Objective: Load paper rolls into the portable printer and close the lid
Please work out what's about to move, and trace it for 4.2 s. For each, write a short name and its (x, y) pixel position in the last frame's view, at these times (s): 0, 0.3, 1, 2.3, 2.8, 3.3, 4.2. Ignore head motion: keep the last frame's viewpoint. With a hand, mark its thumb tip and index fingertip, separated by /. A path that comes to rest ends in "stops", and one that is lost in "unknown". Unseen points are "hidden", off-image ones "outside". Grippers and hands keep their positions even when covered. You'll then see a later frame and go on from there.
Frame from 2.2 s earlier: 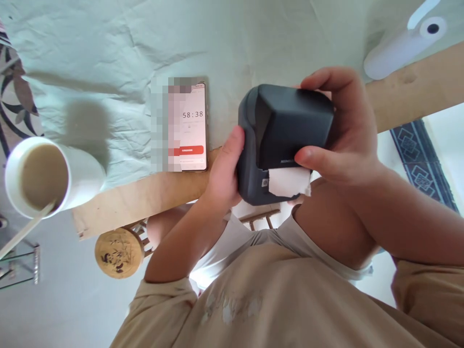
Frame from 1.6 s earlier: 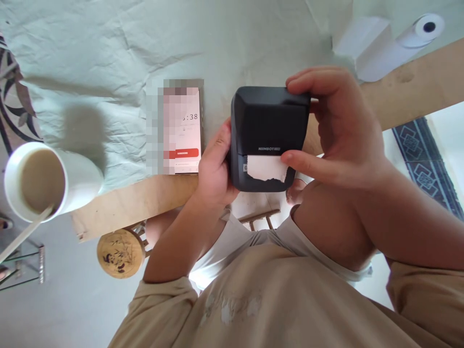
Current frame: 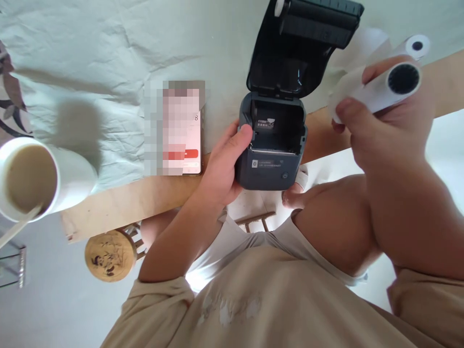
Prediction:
black portable printer: (272, 133) (273, 134) (273, 133) (271, 136) (270, 133) (275, 135) (276, 144)
thin paper roll with wide black core: (377, 93) (323, 104) (327, 108) stops
white paper roll with narrow core: (407, 50) (407, 50) hidden hidden (273, 134) (277, 144) hidden
left hand: (251, 119)/(268, 124) (249, 119)/(267, 125) (248, 122)/(261, 121) (254, 121)/(264, 121) (256, 130)/(257, 120) (272, 159)/(257, 119) (239, 119)/(265, 124)
right hand: (329, 107)/(347, 86) (306, 128)/(322, 88) unknown

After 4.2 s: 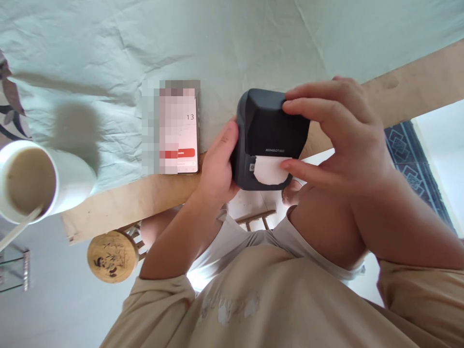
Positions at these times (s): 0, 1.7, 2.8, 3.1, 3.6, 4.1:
black portable printer: (270, 140) (269, 131) stops
thin paper roll with wide black core: (319, 102) (319, 102) (323, 91) (306, 103) (273, 127) (272, 141)
left hand: (233, 116)/(259, 121) (244, 119)/(260, 121) (241, 121)/(263, 122) (249, 119)/(260, 119) (249, 121)/(256, 118) (267, 157)/(251, 118)

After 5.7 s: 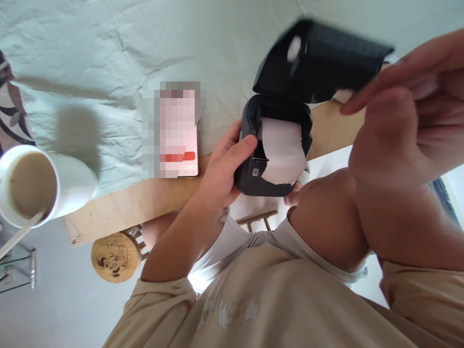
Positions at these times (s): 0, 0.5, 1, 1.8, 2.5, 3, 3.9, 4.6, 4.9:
black portable printer: (276, 135) (278, 141) (266, 129) stops
thin paper roll with wide black core: (281, 143) (284, 151) (301, 137) (327, 115) stops
white paper roll with narrow core: (383, 67) (383, 67) (383, 67) (382, 65) (338, 76) (457, 27) (374, 70) (413, 77) (401, 62)
left hand: (258, 128)/(265, 126) (271, 140)/(267, 125) (240, 123)/(253, 125) stops

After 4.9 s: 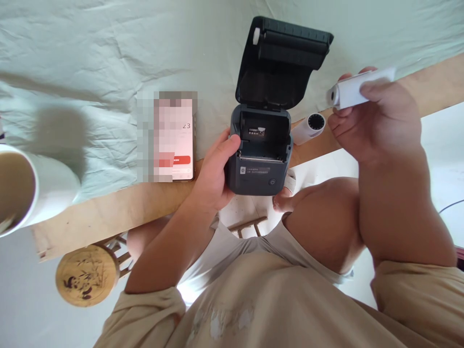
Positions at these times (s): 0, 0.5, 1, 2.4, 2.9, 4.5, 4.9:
black portable printer: (260, 138) (262, 137) (263, 140) (263, 147) (260, 149) (266, 140) (264, 138)
white paper roll with narrow core: (360, 90) (373, 80) (273, 136) hidden hidden (382, 79) (351, 89)
left hand: (235, 130)/(249, 133) (243, 127)/(254, 133) (249, 135)/(254, 129) (262, 150)/(253, 133) (224, 129)/(242, 135) (249, 136)/(257, 131) (249, 134)/(254, 130)
right hand: (353, 95)/(366, 76) (344, 107)/(400, 53) (279, 136)/(273, 146) (264, 157)/(273, 128) (267, 165)/(272, 134) (372, 74)/(385, 62) (338, 101)/(365, 60)

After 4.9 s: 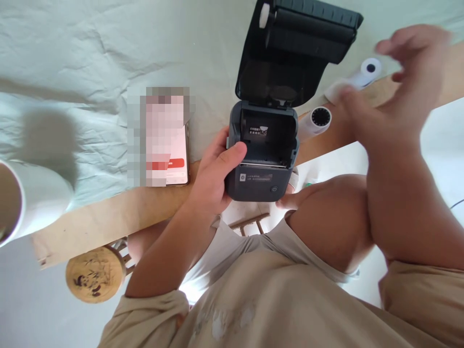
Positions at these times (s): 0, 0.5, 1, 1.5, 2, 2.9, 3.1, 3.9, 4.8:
black portable printer: (262, 139) (264, 139) (265, 144) (262, 142) (266, 140) (268, 153) (267, 152) (269, 143) (269, 145)
thin paper roll with wide black core: (314, 123) (332, 108) (299, 132) (268, 142) (268, 152) hidden hidden (275, 146) (276, 147)
left hand: (244, 136)/(251, 130) (248, 132)/(251, 133) (254, 138)/(254, 131) (251, 149)/(239, 120) (266, 165)/(243, 122) (229, 129)/(247, 135) (229, 127)/(248, 132) (249, 133)/(257, 131) (254, 138)/(258, 128)
right hand: (347, 92)/(380, 42) (309, 130)/(344, 56) (281, 144)/(281, 124) (266, 163)/(266, 166) (370, 89)/(383, 22) (275, 177)/(279, 114) (274, 178)/(281, 119) (364, 102)/(354, 100) (283, 140)/(279, 139)

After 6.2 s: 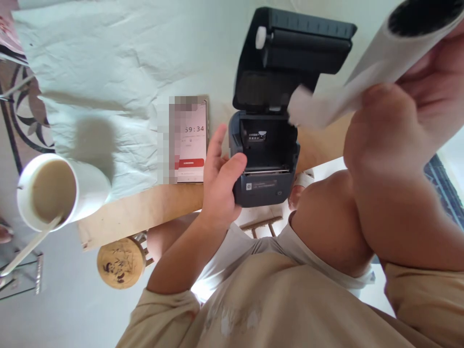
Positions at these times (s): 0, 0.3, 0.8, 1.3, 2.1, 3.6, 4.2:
black portable printer: (265, 145) (265, 141) (268, 141) (269, 140) (260, 138) (272, 144) (276, 156)
thin paper roll with wide black core: (388, 58) (377, 70) (328, 95) stops
white paper roll with narrow core: (396, 73) (396, 73) (396, 73) (425, 64) hidden (281, 154) hidden
left hand: (241, 146)/(229, 124) (244, 141)/(247, 131) (244, 141)/(248, 130) (247, 141)/(250, 134) (233, 129)/(245, 128) (272, 162)/(253, 125) (273, 159)/(259, 128)
right hand: (387, 88)/(403, 21) (370, 89)/(383, 52) unknown

